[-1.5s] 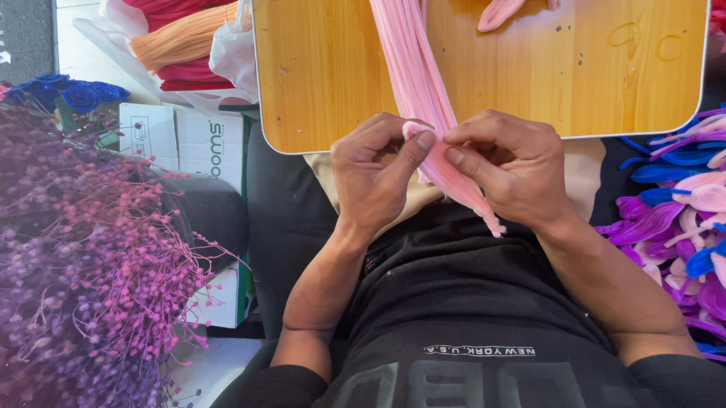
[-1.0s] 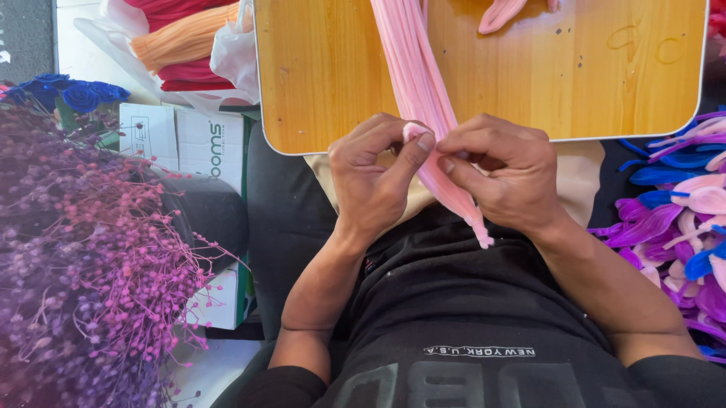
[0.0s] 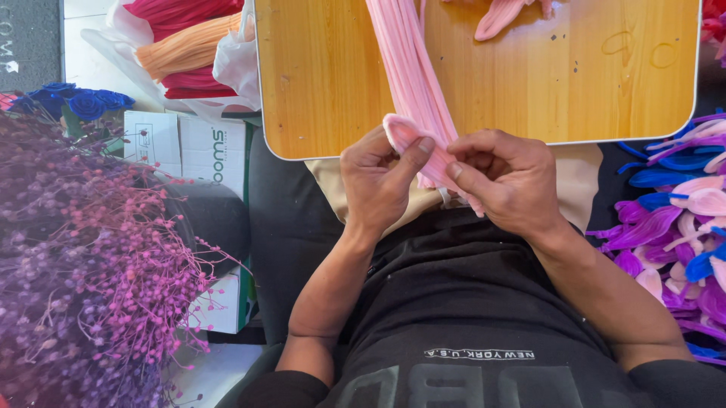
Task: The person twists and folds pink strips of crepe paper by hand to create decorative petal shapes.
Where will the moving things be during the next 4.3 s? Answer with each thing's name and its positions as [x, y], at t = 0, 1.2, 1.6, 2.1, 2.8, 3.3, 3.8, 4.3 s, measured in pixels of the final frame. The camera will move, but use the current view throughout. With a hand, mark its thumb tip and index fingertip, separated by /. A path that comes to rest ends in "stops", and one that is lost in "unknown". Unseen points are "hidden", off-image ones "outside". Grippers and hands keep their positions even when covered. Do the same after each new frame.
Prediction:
pink pipe-cleaner petal: [431, 160] [440, 156] [447, 164] [443, 176] [432, 141] [429, 149] [437, 124] [455, 120]
left hand: [431, 141]/[419, 158] [435, 141]/[426, 135] [437, 138]/[430, 155] [439, 148]/[431, 162] [450, 143]/[441, 139] [448, 151]/[436, 154] [445, 132]/[437, 134] [443, 144]/[443, 150]
right hand: [449, 165]/[451, 153] [459, 150]/[453, 130] [460, 157]/[463, 143] [445, 172]/[448, 166] [460, 164]/[470, 148] [452, 172]/[458, 166] [443, 151]/[450, 143] [444, 155]/[461, 144]

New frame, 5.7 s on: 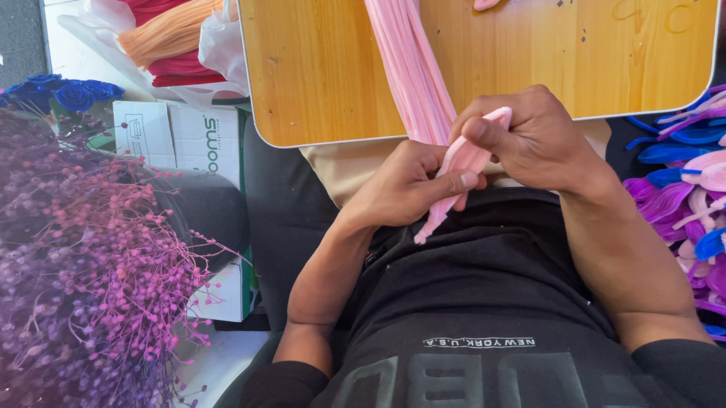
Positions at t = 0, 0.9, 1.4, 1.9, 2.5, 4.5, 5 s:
pink pipe-cleaner petal: [461, 162] [451, 160] [447, 166] [407, 135] [406, 132] outside outside
wooden lap table: [479, 54] [479, 54] [479, 54] [479, 54] [479, 54] outside outside
left hand: [476, 176]/[477, 191] [467, 177]/[471, 195] [467, 189]/[467, 205] [416, 134]/[446, 140] [422, 138]/[446, 142] outside outside
right hand: [465, 123]/[458, 145] [456, 122]/[455, 140] [433, 122]/[448, 141] [479, 107]/[469, 120] [487, 100]/[487, 101] unknown

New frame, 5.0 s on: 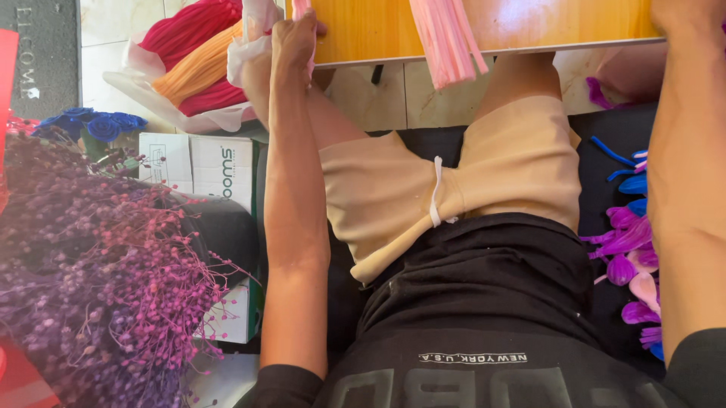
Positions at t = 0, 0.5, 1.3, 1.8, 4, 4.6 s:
pink pipe-cleaner petal: [302, 11] [289, 63] [349, 195] [417, 223] [475, 110] [536, 81]
wooden lap table: [482, 25] [479, 52] [477, 99] stops
left hand: [314, 20]/[325, 36] [301, 72]/[312, 91] [352, 168]/[373, 176] [451, 194]/[455, 213] unknown

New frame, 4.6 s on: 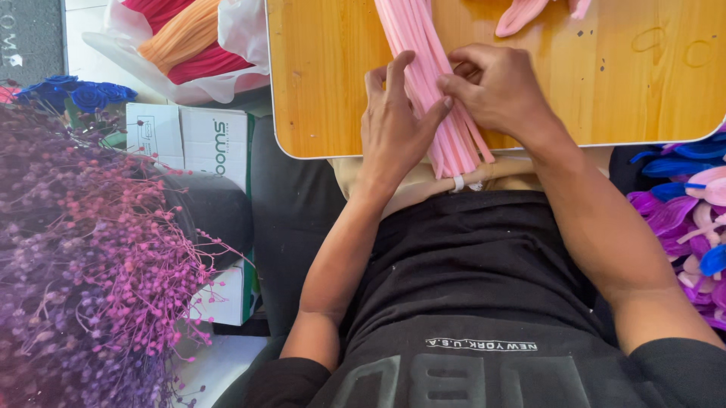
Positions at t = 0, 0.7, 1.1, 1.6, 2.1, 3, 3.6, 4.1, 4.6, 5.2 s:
small bunch of pink pipe cleaners: hidden [445, 60] [470, 59] [429, 87] [433, 103] [441, 87] [473, 82] [456, 102] [448, 107] [435, 108]
left hand: [447, 100]/[412, 58] [425, 91]/[395, 44] [424, 90]/[396, 46] [434, 89]/[433, 90] [424, 97]/[426, 101] [433, 93]/[435, 92] [453, 111]/[462, 93] [460, 100]/[459, 113] [452, 104]/[451, 103] [439, 97]/[438, 102]
right hand: [443, 76]/[450, 62] [434, 72]/[452, 88] [469, 36]/[468, 58] [427, 100]/[437, 89] [443, 104]/[447, 108] [458, 114]/[442, 112] [478, 88]/[477, 81] [455, 107]/[471, 99] [447, 128]/[453, 118] [424, 134]/[428, 136]

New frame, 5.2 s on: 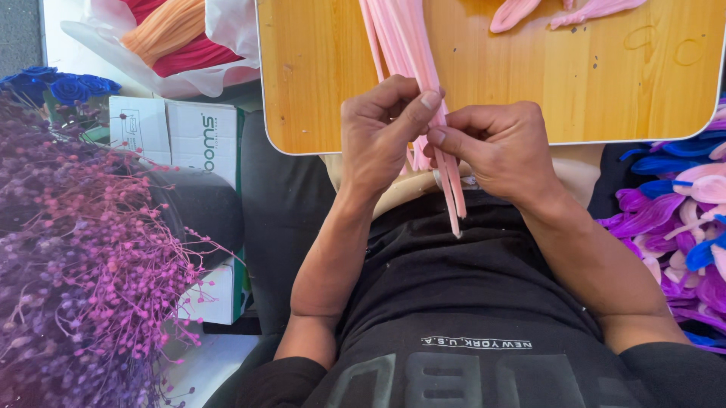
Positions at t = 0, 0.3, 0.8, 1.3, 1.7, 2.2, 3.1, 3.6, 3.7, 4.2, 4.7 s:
small bunch of pink pipe cleaners: [433, 104] [366, 89] [356, 90] [379, 95] [425, 110] [451, 110] [441, 116] [430, 106] [428, 103] [434, 100] [416, 100]
single pink pipe cleaner: hidden hidden [437, 80] [460, 44] [452, 61] [455, 62] [414, 116] [403, 108] [396, 108] [431, 155] [415, 110]
left hand: [438, 93]/[437, 99] [370, 86]/[386, 96] [358, 88]/[376, 96] [388, 95]/[397, 105] [430, 122]/[430, 136] [444, 131]/[453, 130] [442, 124]/[439, 105] [426, 113]/[423, 102] [420, 110]/[421, 103] [427, 114]/[433, 101] [416, 106]/[421, 86]
right hand: [421, 131]/[425, 133] [441, 74]/[439, 61] [427, 73]/[433, 78] [453, 42]/[456, 39] [463, 80]/[449, 72] [453, 89]/[448, 99] [436, 131]/[432, 126] [435, 124]/[434, 117] [435, 123]/[440, 114] [431, 138]/[414, 133] [430, 122]/[423, 109]

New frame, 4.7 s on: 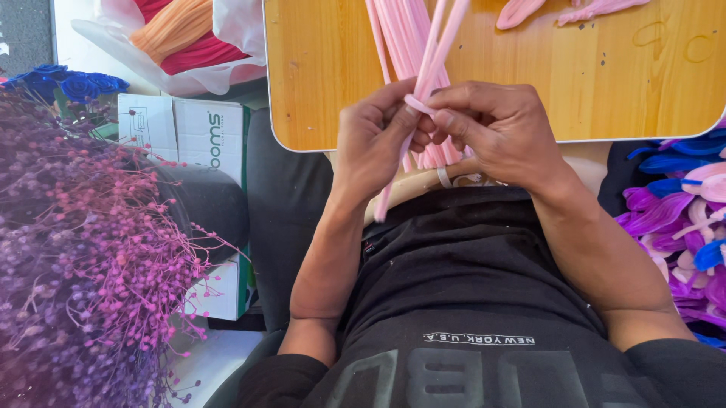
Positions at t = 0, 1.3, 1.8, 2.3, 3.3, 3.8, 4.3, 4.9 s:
small bunch of pink pipe cleaners: [421, 96] [422, 110] [424, 117] [418, 113] [417, 129] [420, 121] [423, 131] [438, 136]
single pink pipe cleaner: [420, 107] [427, 119] [430, 128] [436, 123] [442, 141] [460, 142] [459, 158] [455, 170]
left hand: [420, 102]/[426, 83] [427, 117]/[430, 117] [424, 134]/[431, 116] [425, 118]/[420, 120] [423, 138]/[415, 145] [424, 127]/[418, 126] [432, 135]/[425, 127] [438, 136]/[439, 131]
right hand: [435, 118]/[428, 106] [438, 127]/[439, 130] [443, 132]/[439, 131] [443, 127]/[442, 127] [462, 136]/[467, 147] [426, 148]/[422, 132] [442, 145]/[433, 145] [439, 137]/[442, 151]

